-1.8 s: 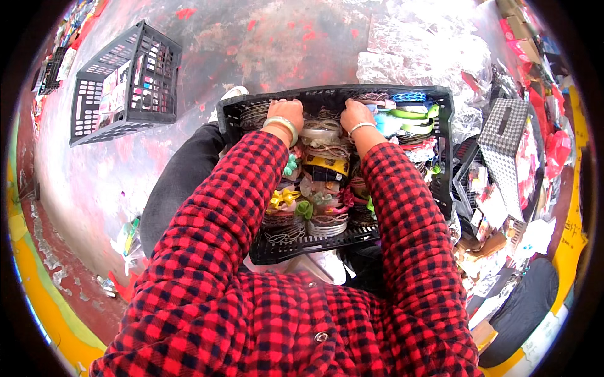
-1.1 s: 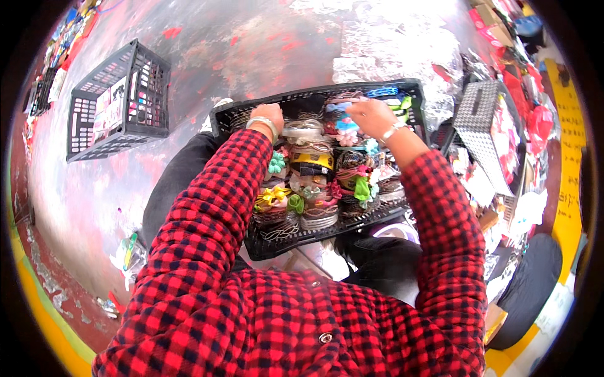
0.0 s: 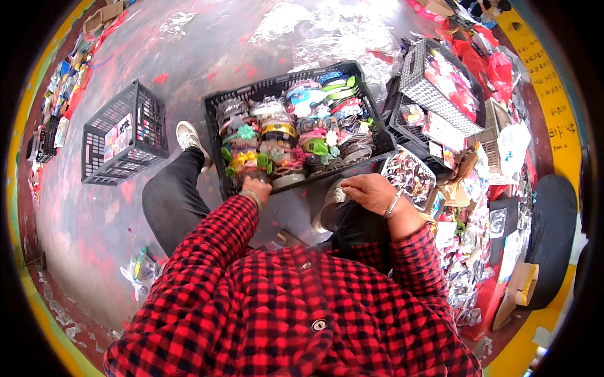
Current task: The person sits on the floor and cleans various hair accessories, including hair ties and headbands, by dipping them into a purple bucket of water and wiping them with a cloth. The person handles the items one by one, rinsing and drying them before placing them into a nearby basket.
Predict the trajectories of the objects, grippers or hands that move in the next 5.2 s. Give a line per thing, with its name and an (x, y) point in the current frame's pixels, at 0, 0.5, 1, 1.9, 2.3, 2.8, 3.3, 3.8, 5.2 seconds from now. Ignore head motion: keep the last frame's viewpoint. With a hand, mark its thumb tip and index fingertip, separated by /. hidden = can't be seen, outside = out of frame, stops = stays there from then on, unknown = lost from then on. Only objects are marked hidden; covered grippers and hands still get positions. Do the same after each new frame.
black plastic crate of colorful headbands: (294, 127) (290, 119) (298, 127) (300, 115) (300, 115) (288, 118) (294, 111) (318, 102) (318, 102)
left hand: (265, 192)/(264, 193) (243, 179)/(239, 171) (220, 154)/(213, 146) (361, 194)/(362, 185) (387, 203)/(383, 201) (373, 174)/(371, 171) (375, 166)/(370, 162) (408, 190)/(402, 186) (446, 231)/(440, 228)
right hand: (347, 190)/(346, 187) (350, 191)/(349, 189) (344, 227)/(347, 215) (380, 245)/(401, 223) (411, 232)/(399, 224) (416, 250)/(413, 243) (429, 285)/(430, 279) (433, 314)/(429, 306) (341, 301)/(341, 296)

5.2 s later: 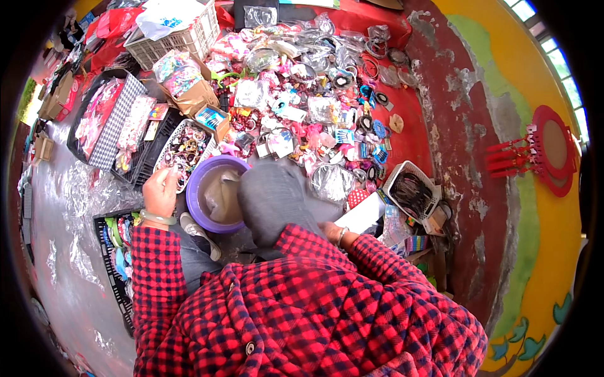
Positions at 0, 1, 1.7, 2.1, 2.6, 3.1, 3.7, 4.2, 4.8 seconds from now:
bunch of black and silver headbands: (332, 182) (327, 179) (315, 107) (152, 130) (146, 123) (163, 115) (144, 131) (140, 129) (155, 140)
clear plastic bag: (332, 182) (327, 179) (315, 105) (148, 122) (145, 117) (162, 110) (143, 128) (137, 128) (154, 140)
left hand: (174, 170)/(175, 174) (172, 169)/(173, 178) (208, 152)/(208, 156) (146, 139)/(168, 119) (160, 150)/(160, 126) (186, 143)/(168, 119) (155, 145)/(156, 137) (157, 148)/(151, 137) (147, 153)/(155, 143)
right hand: (310, 231)/(309, 226) (331, 192)/(335, 189) (337, 123)/(331, 111) (193, 138)/(185, 133) (175, 137)/(170, 134) (183, 137)/(175, 130) (182, 134)/(190, 126) (186, 144)/(186, 140) (184, 126)/(176, 99)

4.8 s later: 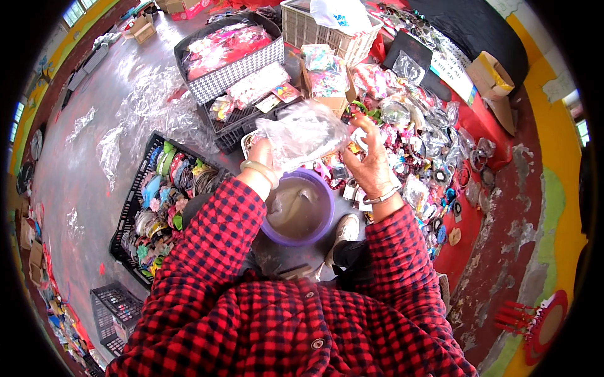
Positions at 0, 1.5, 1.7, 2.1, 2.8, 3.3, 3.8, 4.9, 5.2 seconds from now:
bunch of black and silver headbands: (302, 135) (322, 176) (325, 177) (328, 181) (307, 191) (306, 192) (300, 192) (306, 203) (305, 183)
clear plastic bag: (302, 134) (321, 187) (324, 189) (327, 190) (305, 204) (304, 203) (300, 206) (304, 218) (301, 188)
left hand: (278, 134)/(289, 129) (308, 147)/(321, 139) (314, 150)/(326, 143) (315, 152)/(327, 147) (320, 173)/(321, 166) (318, 169)/(318, 168) (315, 170)/(314, 170) (318, 180)/(317, 181) (303, 146)/(302, 147)
right hand: (343, 150)/(355, 123) (361, 155)/(353, 147) (363, 142)/(355, 146) (361, 143)/(355, 144) (336, 180)/(331, 170) (333, 183)/(335, 180) (329, 190)/(329, 175) (331, 205)/(339, 204) (345, 159)/(347, 154)

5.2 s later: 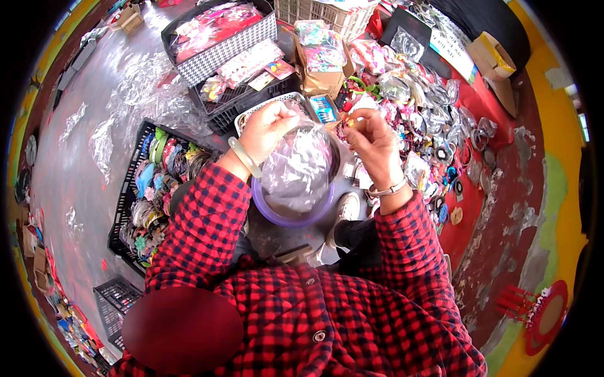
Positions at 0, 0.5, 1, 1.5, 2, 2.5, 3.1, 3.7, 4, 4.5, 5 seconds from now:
bunch of black and silver headbands: (300, 162) (303, 145) (307, 154) (304, 134) (252, 84) (227, 74) (267, 96) (260, 99) (259, 92) (303, 105) (320, 128)
clear plastic bag: (296, 167) (305, 151) (308, 163) (313, 162) (309, 102) (304, 56) (305, 109) (305, 125) (292, 113) (311, 117) (324, 145)
left hand: (297, 122)/(295, 124) (318, 130)/(308, 120) (319, 144)/(316, 123) (279, 118)/(277, 100) (228, 91)/(228, 80) (215, 93)/(209, 83) (241, 97)/(239, 78) (239, 106)/(237, 98) (236, 100)/(233, 87) (279, 117)/(277, 98) (291, 133)/(296, 110)
right hand: (343, 134)/(344, 129) (323, 129)/(324, 145) (329, 140)/(334, 158) (397, 134)/(393, 152) (398, 116)/(392, 126) (421, 121)/(412, 125) (366, 122)/(364, 111) (364, 139)/(357, 135) (336, 158)/(326, 144) (328, 135)/(345, 131) (340, 126)/(345, 119)

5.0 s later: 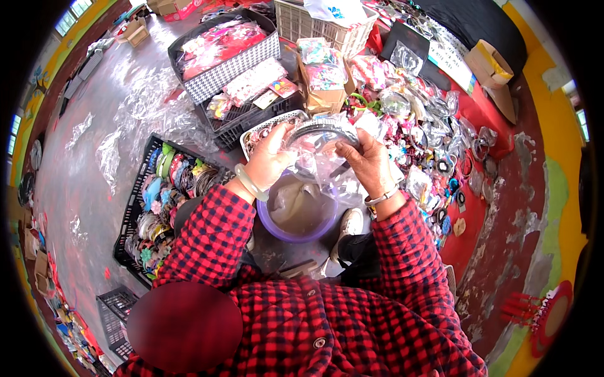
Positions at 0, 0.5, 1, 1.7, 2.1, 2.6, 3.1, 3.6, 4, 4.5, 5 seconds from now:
bunch of black and silver headbands: (323, 146) (306, 133) (340, 132) (359, 132) (363, 137) (359, 135) (355, 130) (330, 141) (301, 167) (298, 170) (276, 141)
clear plastic bag: (327, 162) (310, 154) (320, 168) (316, 153) (321, 157) (325, 159) (314, 150) (297, 168) (283, 183) (289, 188) (377, 150)
left hand: (295, 151)/(299, 129) (304, 143)/(283, 114) (279, 143)/(289, 122) (252, 130)/(261, 109) (268, 151)/(273, 137) (258, 129)/(267, 126) (253, 120)/(289, 119) (306, 156)/(309, 147) (303, 150)/(310, 146) (306, 159)/(308, 147) (260, 126)/(262, 128)
right hand: (342, 144)/(347, 137) (319, 150)/(330, 148) (370, 122)/(364, 125) (390, 116)/(379, 124) (388, 117)/(382, 128) (385, 118)/(380, 128) (384, 119)/(376, 129) (360, 126)/(351, 134) (324, 153)/(326, 153) (334, 146)/(330, 146) (413, 128)/(405, 134)

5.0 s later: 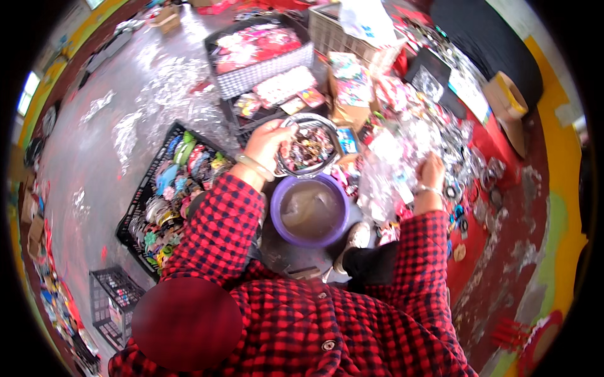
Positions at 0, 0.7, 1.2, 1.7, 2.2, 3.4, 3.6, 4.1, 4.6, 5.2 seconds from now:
bunch of black and silver headbands: (307, 145) hidden hidden (338, 157) (378, 141) (350, 155) (351, 152) (353, 150) (350, 132) (369, 159)
clear plastic bag: (394, 168) (246, 129) (174, 66) hidden hidden hidden hidden hidden hidden hidden
left hand: (294, 129)/(295, 131) (302, 207)/(304, 200) (312, 204)/(314, 197) (331, 143)/(335, 146) (336, 129)/(349, 126) (338, 132)/(350, 134) (337, 131)/(349, 133) (344, 139)/(356, 135) (356, 160)/(365, 154) (364, 200)/(368, 197)
right hand: (430, 151)/(422, 156) (251, 86)/(252, 90) (223, 85)/(219, 83) (397, 154)/(397, 144) (404, 159)/(396, 152) (359, 169)/(352, 166) (359, 170)/(354, 165) (346, 182)/(345, 169) (366, 175)/(362, 158) (386, 163)/(374, 156)

